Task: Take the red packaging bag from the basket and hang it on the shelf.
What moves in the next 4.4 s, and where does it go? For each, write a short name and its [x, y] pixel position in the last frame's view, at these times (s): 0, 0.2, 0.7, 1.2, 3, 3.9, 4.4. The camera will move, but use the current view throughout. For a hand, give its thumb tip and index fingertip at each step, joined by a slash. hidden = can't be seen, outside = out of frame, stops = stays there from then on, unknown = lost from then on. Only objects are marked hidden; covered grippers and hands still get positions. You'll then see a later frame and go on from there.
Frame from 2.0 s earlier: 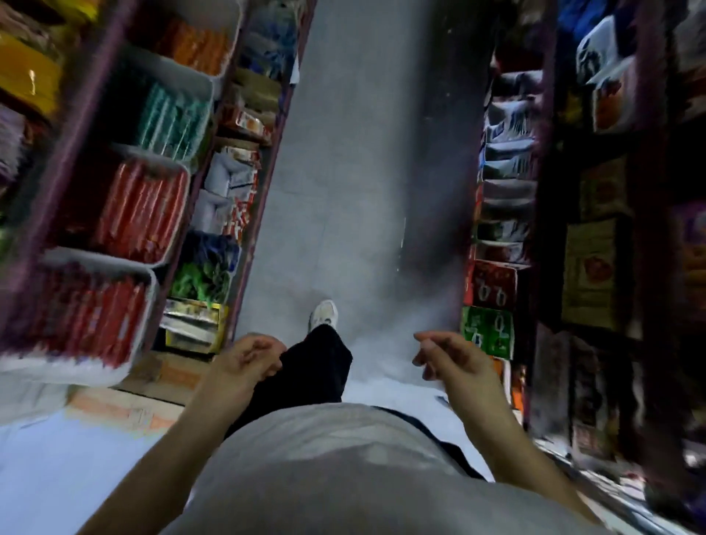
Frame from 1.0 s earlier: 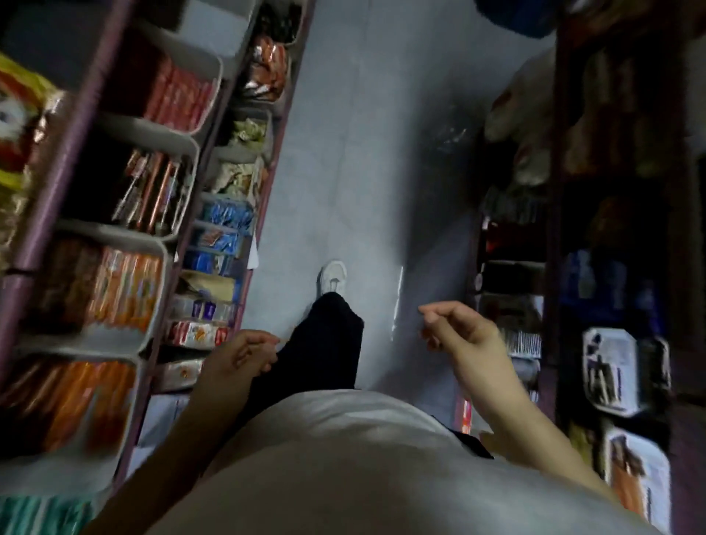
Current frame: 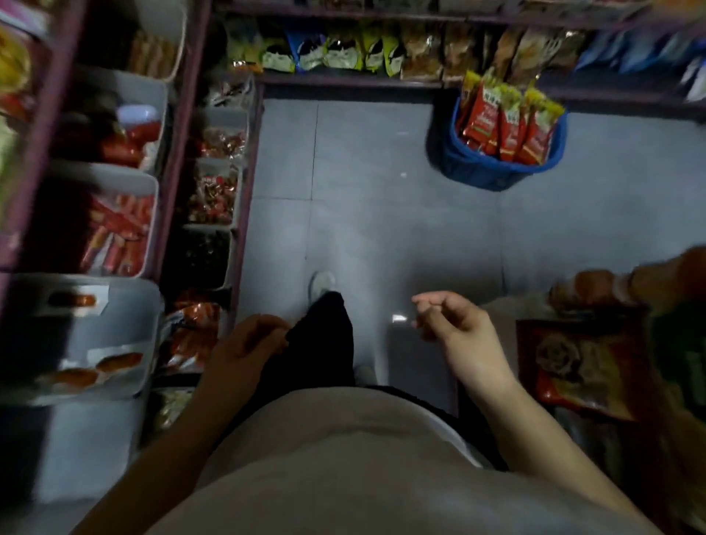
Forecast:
red crown-top snack bag: [482, 116] [482, 116] [482, 116] [482, 116] outside outside outside
red crown-top snack bag: [509, 127] [509, 127] [509, 127] [509, 127] outside outside outside
left hand: [281, 330]/[292, 329] [291, 204]/[302, 197] outside [491, 68]/[495, 69] outside outside outside
right hand: [420, 304]/[411, 304] [426, 183]/[416, 175] [513, 91]/[508, 80] [532, 79]/[529, 79] outside outside outside

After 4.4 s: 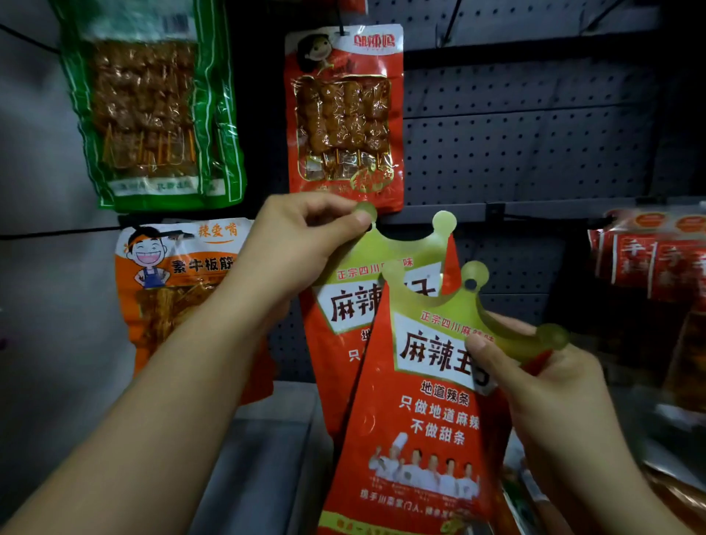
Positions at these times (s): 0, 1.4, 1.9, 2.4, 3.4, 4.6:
red crown-top snack bag: [359, 325] [371, 285] [370, 279] [353, 280] hidden hidden
red crown-top snack bag: [430, 408] [403, 335] [426, 340] [399, 348] [351, 337] [373, 287]
left hand: [375, 209]/[374, 217] [363, 243]/[359, 244] [361, 234]/[350, 236] [337, 224]/[353, 238] [371, 202]/[367, 222] [354, 252]/[349, 256]
right hand: [472, 337]/[463, 323] [437, 289]/[440, 289] [444, 289]/[438, 291] [426, 282]/[421, 288] [390, 259]/[380, 270] [408, 272]/[411, 285]

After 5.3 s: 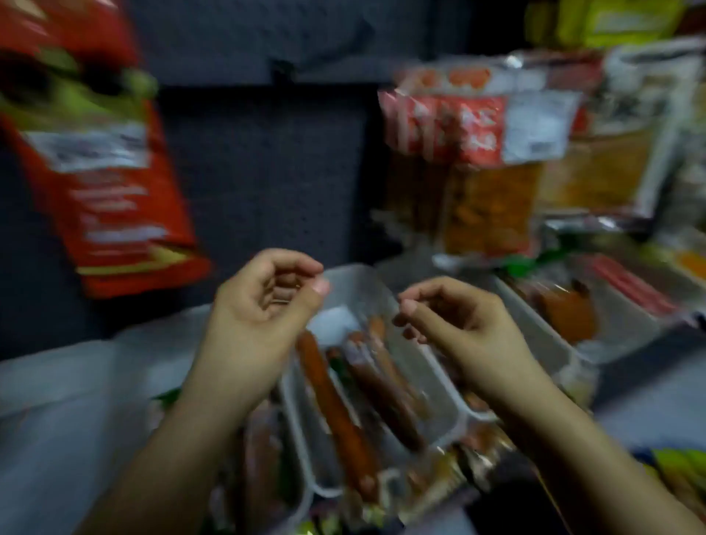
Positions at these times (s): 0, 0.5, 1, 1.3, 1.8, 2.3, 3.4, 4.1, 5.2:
red crown-top snack bag: hidden outside outside outside outside [576, 442] outside outside [107, 163]
red crown-top snack bag: hidden outside outside outside outside [689, 461] [97, 316] [43, 321] [159, 245]
left hand: [331, 283]/[322, 277] outside [681, 534]/[649, 513] [617, 489]/[631, 495] [602, 504]/[606, 493] [555, 415]/[556, 394] outside outside [14, 46]/[19, 34]
right hand: [397, 307]/[394, 311] outside outside [694, 534]/outside outside [668, 433]/[666, 430] [115, 258]/[141, 256] [95, 251]/[100, 240] [174, 185]/[177, 188]

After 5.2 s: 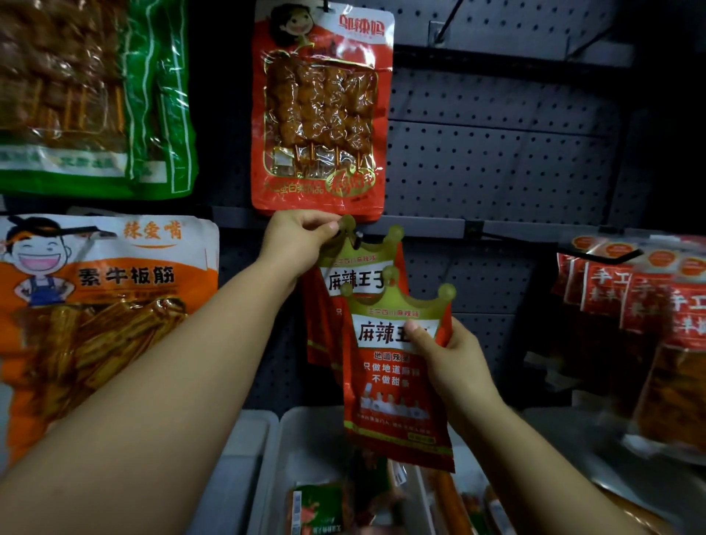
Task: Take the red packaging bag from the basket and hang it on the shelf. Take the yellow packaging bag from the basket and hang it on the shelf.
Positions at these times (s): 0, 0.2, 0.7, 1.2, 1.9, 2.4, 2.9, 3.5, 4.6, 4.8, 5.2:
red crown-top snack bag: [359, 292] [357, 302] [334, 265] hidden hidden hidden hidden hidden hidden hidden hidden
red crown-top snack bag: [397, 370] [424, 399] hidden [355, 441] [346, 400] [353, 316] [355, 317] [390, 289] stops
left hand: [336, 220]/[341, 214] [330, 239]/[337, 227] [358, 289]/[360, 287] [367, 199]/[370, 221] [348, 229]/[348, 229] [315, 265]/[304, 265] [315, 270]/[293, 264] [330, 351]/[303, 316] outside outside outside
right hand: [405, 319]/[404, 321] [424, 329]/[424, 327] [399, 378]/[383, 350] [411, 343]/[388, 334] [388, 339]/[386, 336] [372, 293]/[390, 312] [371, 293]/[387, 299] [405, 377]/[421, 359] outside outside outside

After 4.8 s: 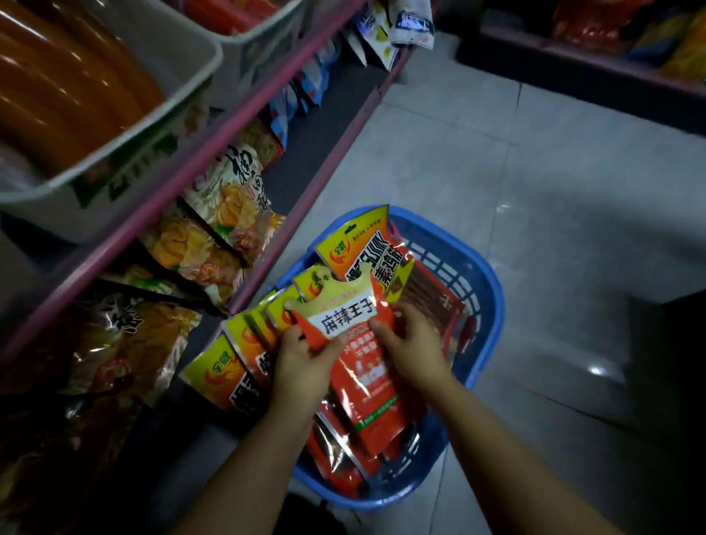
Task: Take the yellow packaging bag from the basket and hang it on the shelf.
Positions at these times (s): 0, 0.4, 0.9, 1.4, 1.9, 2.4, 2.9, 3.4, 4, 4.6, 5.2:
red crown-top snack bag: [359, 353] [296, 355] [260, 354] hidden hidden hidden hidden hidden hidden hidden hidden
yellow-top SUJIJIN snack bag: [384, 276] [380, 284] [382, 304] hidden hidden hidden hidden hidden hidden hidden hidden
left hand: [345, 332]/[328, 324] [264, 319]/[252, 312] [223, 309]/[215, 303] unknown
right hand: [367, 322]/[380, 309] [369, 236]/[366, 213] [342, 253]/[351, 253] unknown

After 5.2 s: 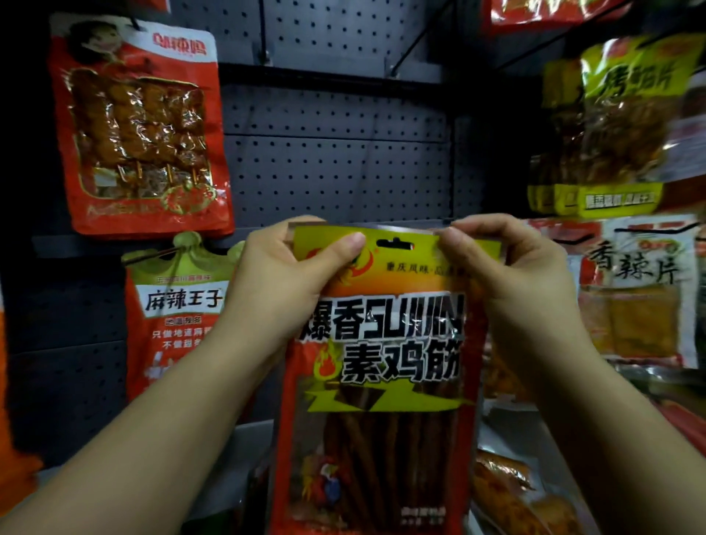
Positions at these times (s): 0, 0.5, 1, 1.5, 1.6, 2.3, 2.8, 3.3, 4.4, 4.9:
yellow-top SUJIJIN snack bag: [381, 381] [371, 375] [343, 330] [341, 312] [338, 310] hidden hidden hidden [340, 305] hidden
yellow-top SUJIJIN snack bag: hidden hidden hidden hidden hidden hidden outside outside [433, 470] [356, 340]
yellow-top SUJIJIN snack bag: outside outside outside outside outside outside outside outside outside [428, 480]
left hand: [363, 236]/[348, 252] [346, 248]/[337, 255] [325, 235]/[317, 240] [317, 243]/[309, 243] [318, 259]/[304, 254] outside outside outside [376, 355]/[381, 336] [356, 267]/[352, 260]
right hand: [445, 233]/[448, 235] [417, 248]/[425, 232] [384, 370]/[385, 370] [380, 359]/[384, 374] [386, 371]/[390, 372] outside outside outside [536, 443]/[519, 433] [468, 348]/[456, 364]

